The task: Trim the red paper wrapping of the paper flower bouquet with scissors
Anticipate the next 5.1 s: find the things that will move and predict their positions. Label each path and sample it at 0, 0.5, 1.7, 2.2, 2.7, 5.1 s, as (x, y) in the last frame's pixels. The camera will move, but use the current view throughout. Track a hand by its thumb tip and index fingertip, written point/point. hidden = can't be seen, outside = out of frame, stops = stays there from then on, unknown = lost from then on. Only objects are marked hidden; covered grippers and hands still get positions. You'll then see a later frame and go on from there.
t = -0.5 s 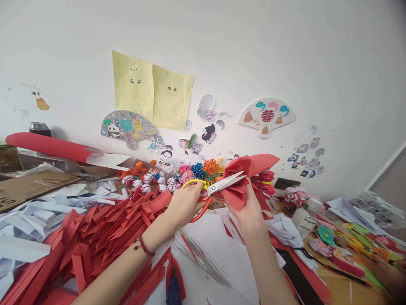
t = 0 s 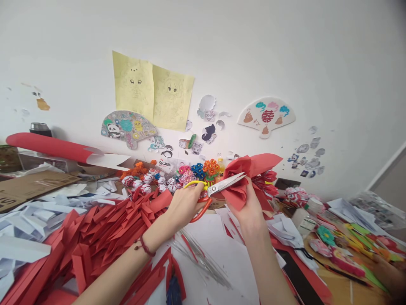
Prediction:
scissors with yellow and orange handles: (213, 189) (210, 187) (177, 151) (168, 148) (174, 150) (210, 190)
paper flower bouquet in red wrapping: hidden (248, 178) (232, 197) (233, 199) (234, 200) (269, 173)
left hand: (206, 196)/(202, 196) (209, 196)/(198, 198) (183, 166)/(167, 173) (178, 158)/(157, 171) (182, 160)/(162, 172) (206, 193)/(200, 188)

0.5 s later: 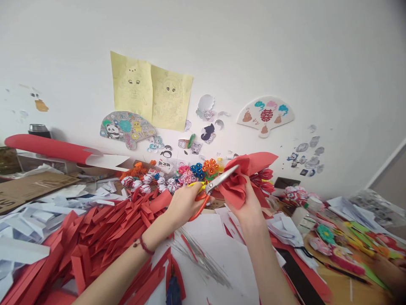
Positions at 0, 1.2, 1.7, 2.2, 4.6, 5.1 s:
scissors with yellow and orange handles: (209, 186) (175, 150) (166, 148) (172, 149) (209, 189) (211, 190)
paper flower bouquet in red wrapping: (247, 177) (231, 196) (232, 198) (233, 200) (268, 172) (266, 173)
left hand: (208, 195)/(198, 197) (182, 166)/(166, 173) (176, 157)/(155, 171) (180, 159)/(160, 172) (205, 192)/(199, 188) (202, 191)/(199, 189)
right hand: (241, 172)/(238, 172) (212, 216)/(216, 216) unknown

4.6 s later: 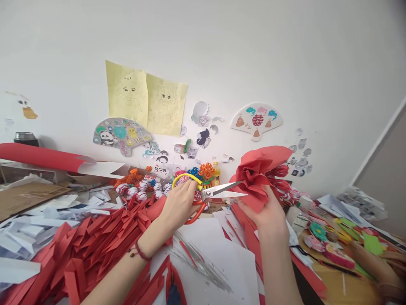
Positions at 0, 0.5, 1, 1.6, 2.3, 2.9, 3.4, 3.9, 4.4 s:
scissors with yellow and orange handles: (207, 193) (209, 193) (210, 194) (208, 190) (191, 178) (203, 181) (205, 187) (205, 186) (208, 188)
paper flower bouquet in red wrapping: (261, 174) (260, 175) (259, 176) (258, 177) (281, 180) (278, 179) stops
left hand: (203, 196)/(198, 192) (200, 195)/(197, 193) (195, 198)/(196, 194) (202, 195)/(196, 194) (198, 176)/(198, 194) (211, 190)/(194, 201) (213, 194)/(195, 202) stops

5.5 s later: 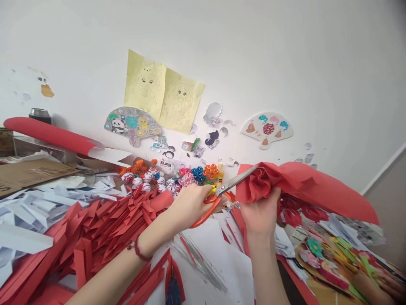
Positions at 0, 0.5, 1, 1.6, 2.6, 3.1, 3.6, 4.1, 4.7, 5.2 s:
scissors with yellow and orange handles: (219, 191) (218, 190) (215, 180) (220, 190) (226, 192) (227, 193) (225, 192) (225, 192) (223, 190) (220, 190)
paper flower bouquet in red wrapping: (291, 188) (289, 188) (283, 189) (289, 193) (292, 193) (293, 193) (294, 193) (295, 193) (288, 188) (278, 187)
left hand: (225, 199)/(204, 203) (220, 197)/(203, 200) (219, 192)/(207, 195) (226, 200)/(206, 203) (231, 202)/(210, 205) (232, 203)/(210, 206) (225, 201)/(211, 203) (231, 202)/(211, 205) (229, 199)/(208, 202) (226, 198)/(203, 202)
right hand: (278, 176)/(265, 165) (277, 177)/(263, 167) (274, 180)/(260, 170) (274, 183)/(266, 175) (280, 183)/(271, 173) (281, 184)/(272, 174) (281, 183)/(273, 174) (283, 183)/(274, 173) (276, 183)/(269, 173) (266, 183)/(258, 172)

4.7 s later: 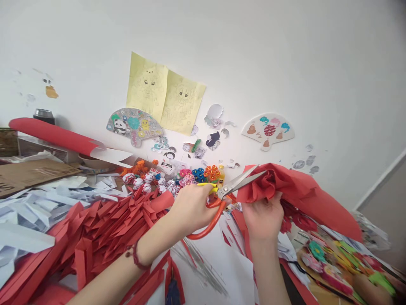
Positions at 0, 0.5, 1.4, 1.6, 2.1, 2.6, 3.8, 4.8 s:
scissors with yellow and orange handles: (224, 191) (221, 192) (219, 192) (219, 192) (219, 194) (216, 183) (217, 188) (216, 192)
paper flower bouquet in red wrapping: (289, 191) (280, 189) (279, 189) (280, 189) (280, 190) (277, 188) (273, 188) (273, 189)
left hand: (229, 200)/(209, 204) (226, 200)/(204, 203) (226, 202)/(201, 205) (228, 201)/(202, 206) (227, 202)/(201, 207) (219, 194)/(207, 191) (215, 197)/(203, 200) (224, 202)/(205, 210)
right hand: (277, 185)/(270, 175) (267, 185)/(259, 174) (268, 185)/(257, 172) (268, 184)/(258, 172) (268, 185)/(259, 175) (266, 183)/(258, 173) (261, 184)/(253, 174) (259, 184)/(251, 174)

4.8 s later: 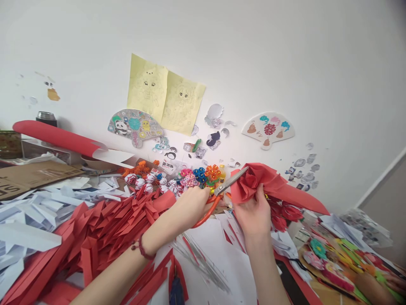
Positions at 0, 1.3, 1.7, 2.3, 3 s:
scissors with yellow and orange handles: (218, 191) (205, 174) (202, 170) (187, 203) (187, 215)
paper flower bouquet in red wrapping: (273, 187) (299, 182) (294, 170) (259, 166) (261, 164)
left hand: (225, 201)/(206, 209) (203, 181)/(196, 178) (205, 178)/(194, 183) (186, 201)/(174, 201) (180, 217)/(177, 214)
right hand: (260, 182)/(251, 173) (272, 177)/(270, 175) (260, 179)/(258, 180) (243, 183)/(241, 184) (243, 183)/(242, 182)

